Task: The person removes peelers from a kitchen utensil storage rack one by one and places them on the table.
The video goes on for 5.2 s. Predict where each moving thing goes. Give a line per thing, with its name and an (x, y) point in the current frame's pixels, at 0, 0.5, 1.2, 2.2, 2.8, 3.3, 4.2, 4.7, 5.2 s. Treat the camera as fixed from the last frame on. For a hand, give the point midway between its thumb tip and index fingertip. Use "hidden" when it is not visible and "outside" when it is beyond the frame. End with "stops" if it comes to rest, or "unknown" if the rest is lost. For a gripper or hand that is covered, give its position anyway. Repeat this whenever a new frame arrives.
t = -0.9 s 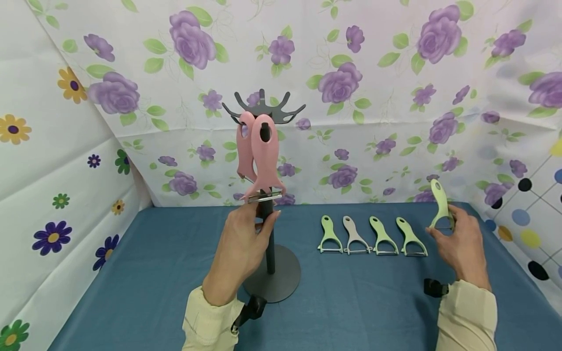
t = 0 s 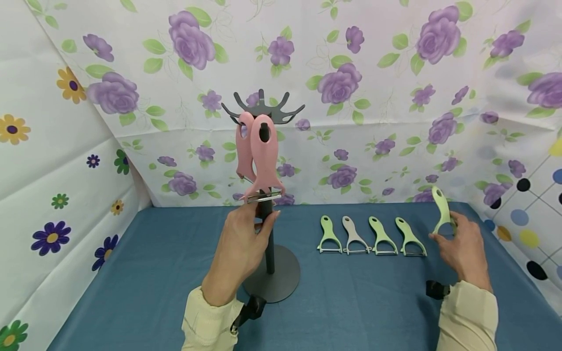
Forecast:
light green peeler: (443, 212) (442, 215) (439, 218) (438, 226) (438, 231) (438, 233) stops
right hand: (435, 222) (434, 225) (433, 228) (433, 236) (434, 239) (433, 243) stops

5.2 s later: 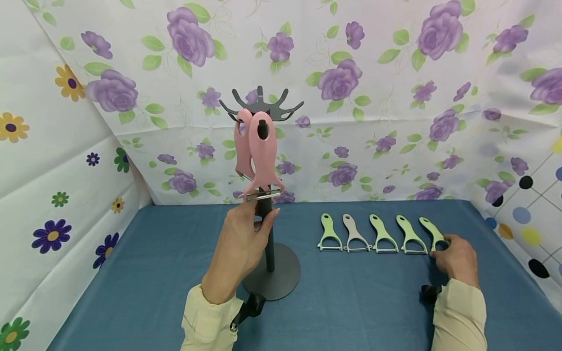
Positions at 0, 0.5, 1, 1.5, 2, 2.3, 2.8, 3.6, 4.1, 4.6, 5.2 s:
right hand: (434, 243) (433, 243) (433, 243) (434, 239) (436, 231) (435, 223) (422, 212) (417, 198) (408, 193) (412, 189) (410, 186)

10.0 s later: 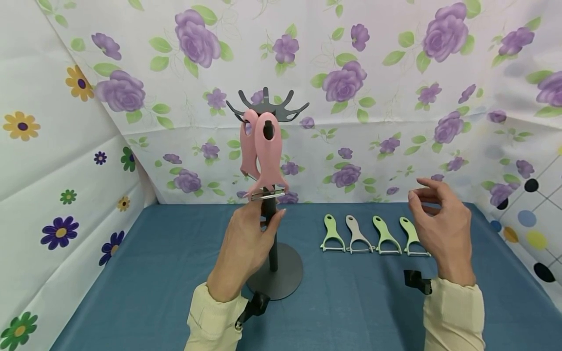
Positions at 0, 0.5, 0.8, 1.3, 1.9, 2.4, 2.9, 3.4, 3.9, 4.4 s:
right hand: (407, 184) (406, 183) (406, 183) (403, 182) (399, 181) stops

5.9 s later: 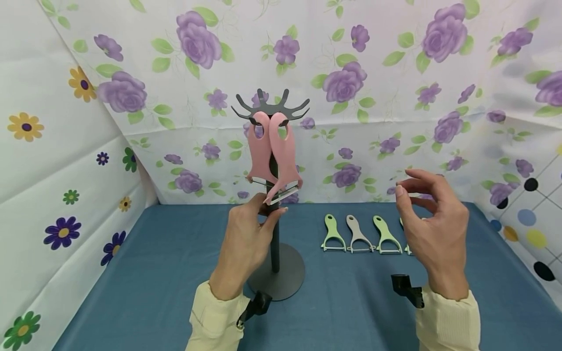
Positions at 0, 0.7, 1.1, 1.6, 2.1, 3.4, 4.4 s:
right hand: (393, 179) (378, 183) (369, 185) (349, 184) (335, 180) (302, 169) (280, 160)

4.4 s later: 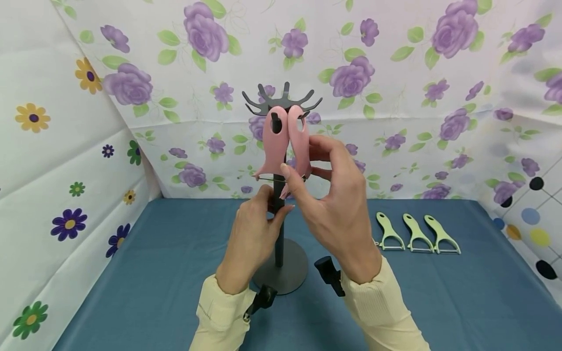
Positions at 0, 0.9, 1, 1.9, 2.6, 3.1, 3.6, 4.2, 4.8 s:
pink peeler: (299, 150) (304, 146) (305, 145) (323, 143) (337, 157) (346, 174) (351, 188) (352, 203) (352, 206)
right hand: (290, 156) (297, 157) (298, 156) (315, 153) (326, 166) (334, 182) (340, 196) (341, 207) (342, 210)

